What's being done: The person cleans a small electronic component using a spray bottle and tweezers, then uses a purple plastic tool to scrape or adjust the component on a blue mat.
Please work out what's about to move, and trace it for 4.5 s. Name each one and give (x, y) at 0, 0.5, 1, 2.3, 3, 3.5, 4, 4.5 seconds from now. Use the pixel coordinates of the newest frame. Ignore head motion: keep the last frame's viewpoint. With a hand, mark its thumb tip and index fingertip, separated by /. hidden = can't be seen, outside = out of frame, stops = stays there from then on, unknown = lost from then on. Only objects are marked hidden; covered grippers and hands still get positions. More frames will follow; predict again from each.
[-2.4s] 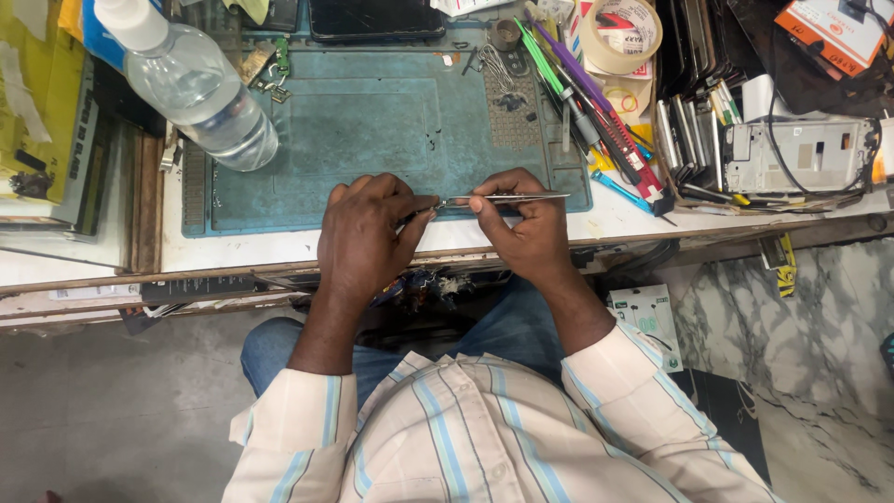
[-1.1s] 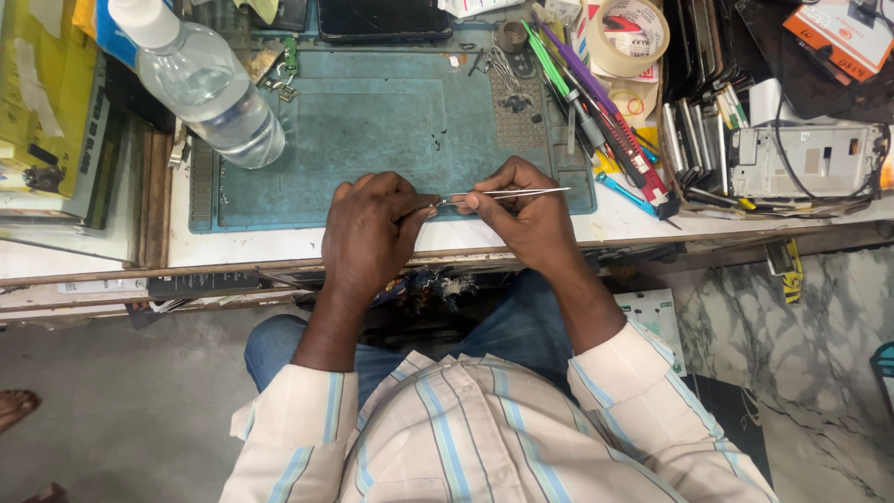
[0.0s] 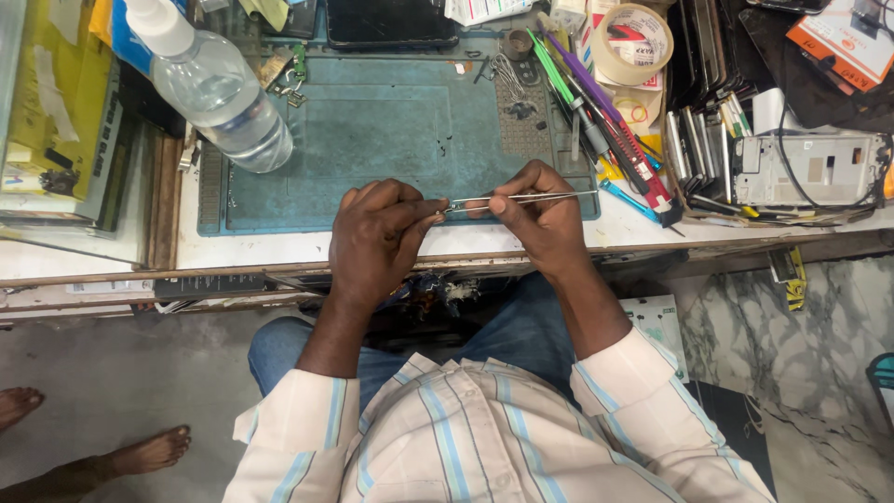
right hand: (493, 202)/(507, 196) (489, 204)/(501, 199) (478, 210)/(492, 207) (472, 198)/(483, 196) (482, 195)/(495, 193) (487, 204)/(496, 200) (479, 205)/(489, 201) (473, 201)/(487, 198)

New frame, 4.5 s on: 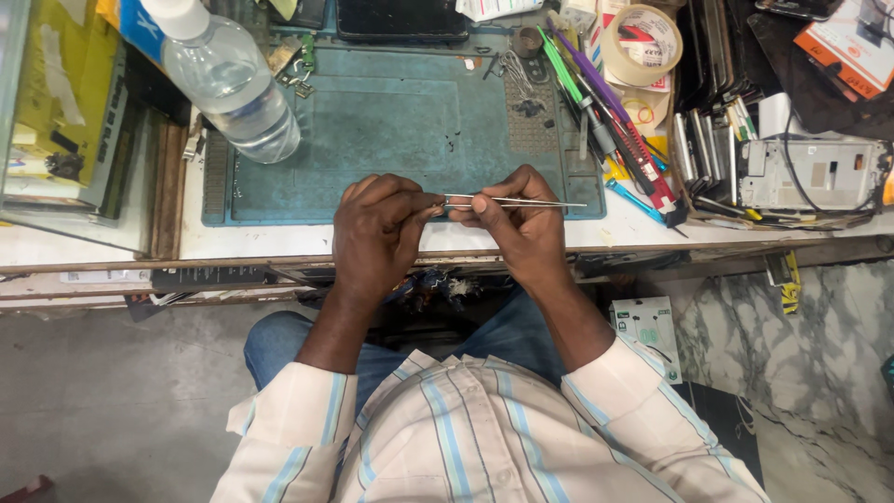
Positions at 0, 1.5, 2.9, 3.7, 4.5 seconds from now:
metal tweezers: (515, 203) (524, 191) (522, 207) (470, 211) (477, 216)
small green circuit board: (443, 208) (440, 234) (420, 244) (424, 255) (425, 253)
left hand: (432, 209)/(436, 200) (437, 244)/(437, 233) (421, 246)/(417, 241) (435, 267)/(427, 253) (436, 266)/(427, 253)
right hand: (480, 198)/(494, 195) (496, 184)/(496, 175) (477, 205)/(479, 191) (457, 211)/(450, 197) (470, 223)/(457, 199)

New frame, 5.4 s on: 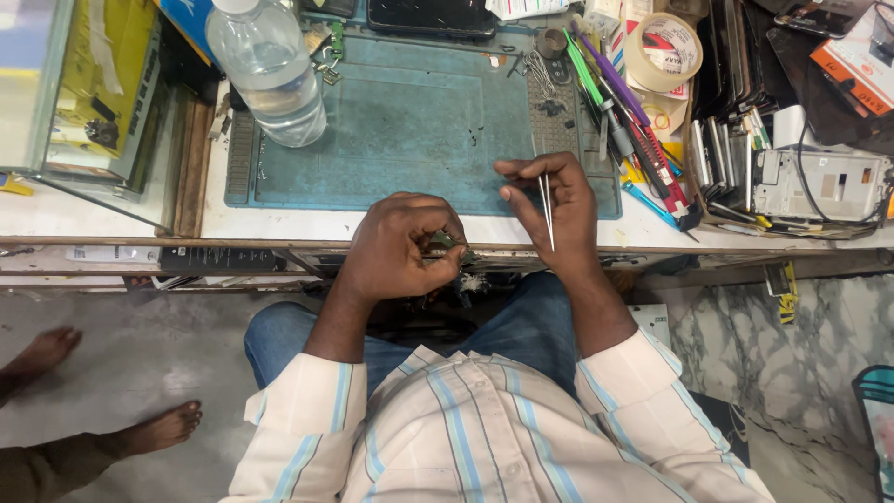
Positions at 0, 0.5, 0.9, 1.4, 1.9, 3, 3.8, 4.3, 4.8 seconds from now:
metal tweezers: (545, 198) (553, 198) (553, 199) (563, 211) (555, 204) (572, 202) (511, 170) stops
small green circuit board: (447, 246) (443, 239) (438, 240) (435, 250) (434, 233) (453, 182) (393, 173) (422, 186) (422, 186)
clear spray bottle: (268, 75) (268, 75) (268, 75) (268, 75) (268, 75) (268, 75) (268, 73) (530, 41) (540, 289)
left hand: (459, 255)/(453, 244) (456, 248)/(450, 239) (452, 245)/(444, 238) (448, 251)/(444, 250) (439, 238)/(438, 237) (449, 194)/(451, 178) (418, 173)/(406, 162) (429, 193)/(426, 182) (429, 190)/(424, 183)
right hand: (505, 193)/(527, 173) (511, 189)/(537, 172) (509, 191)/(538, 172) (517, 201)/(545, 182) (512, 191)/(528, 192) (525, 183)/(539, 170) (250, 132)/outside (510, 58)/outside (556, 288)/(626, 151)

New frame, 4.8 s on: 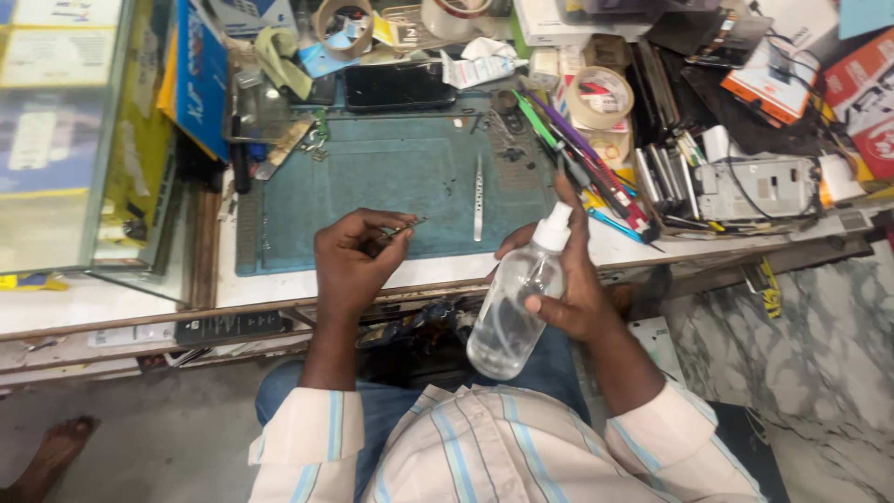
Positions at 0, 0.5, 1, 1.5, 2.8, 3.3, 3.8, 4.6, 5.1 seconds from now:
metal tweezers: (478, 198) (478, 198) (478, 198) (478, 198) (478, 198) (478, 198) (478, 198) (525, 207) (547, 205)
small green circuit board: (402, 228) (436, 253) (451, 274) (453, 273) (397, 226) (403, 219) (410, 211) (451, 210) (458, 225)
clear spray bottle: (518, 305) (510, 317) (489, 326) (491, 328) (380, 123) (260, 148) (274, 147) stops
left hand: (408, 231)/(403, 225) (445, 254)/(437, 248) (468, 268)/(453, 263) (470, 270)/(452, 267) (413, 230)/(405, 215) (411, 227)/(406, 216) (405, 210)/(404, 208) (441, 215)/(438, 195) (456, 232)/(457, 224)
right hand: (525, 296)/(566, 176) (488, 315)/(528, 206) (457, 330)/(479, 244) (459, 328)/(481, 245) (343, 147)/(379, 1) (231, 182)/(202, 48) (483, 153)/(494, 149) (517, 185)/(518, 161) (506, 215)/(508, 203)

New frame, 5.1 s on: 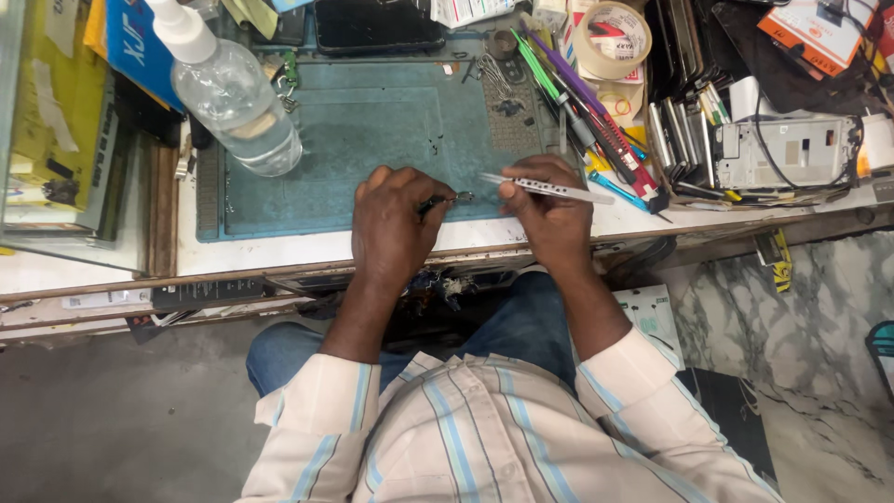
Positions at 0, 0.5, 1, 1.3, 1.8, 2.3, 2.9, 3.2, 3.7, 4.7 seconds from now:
metal tweezers: (548, 189) (531, 202) (527, 205) (526, 205) (527, 197) (529, 203) (525, 208) (524, 210) (527, 203) (520, 207)
right hand: (505, 188)/(507, 173) (486, 210)/(491, 196) (481, 210)/(487, 198) (478, 210)/(484, 198) (488, 202)/(494, 192) (483, 207)/(489, 195) stops

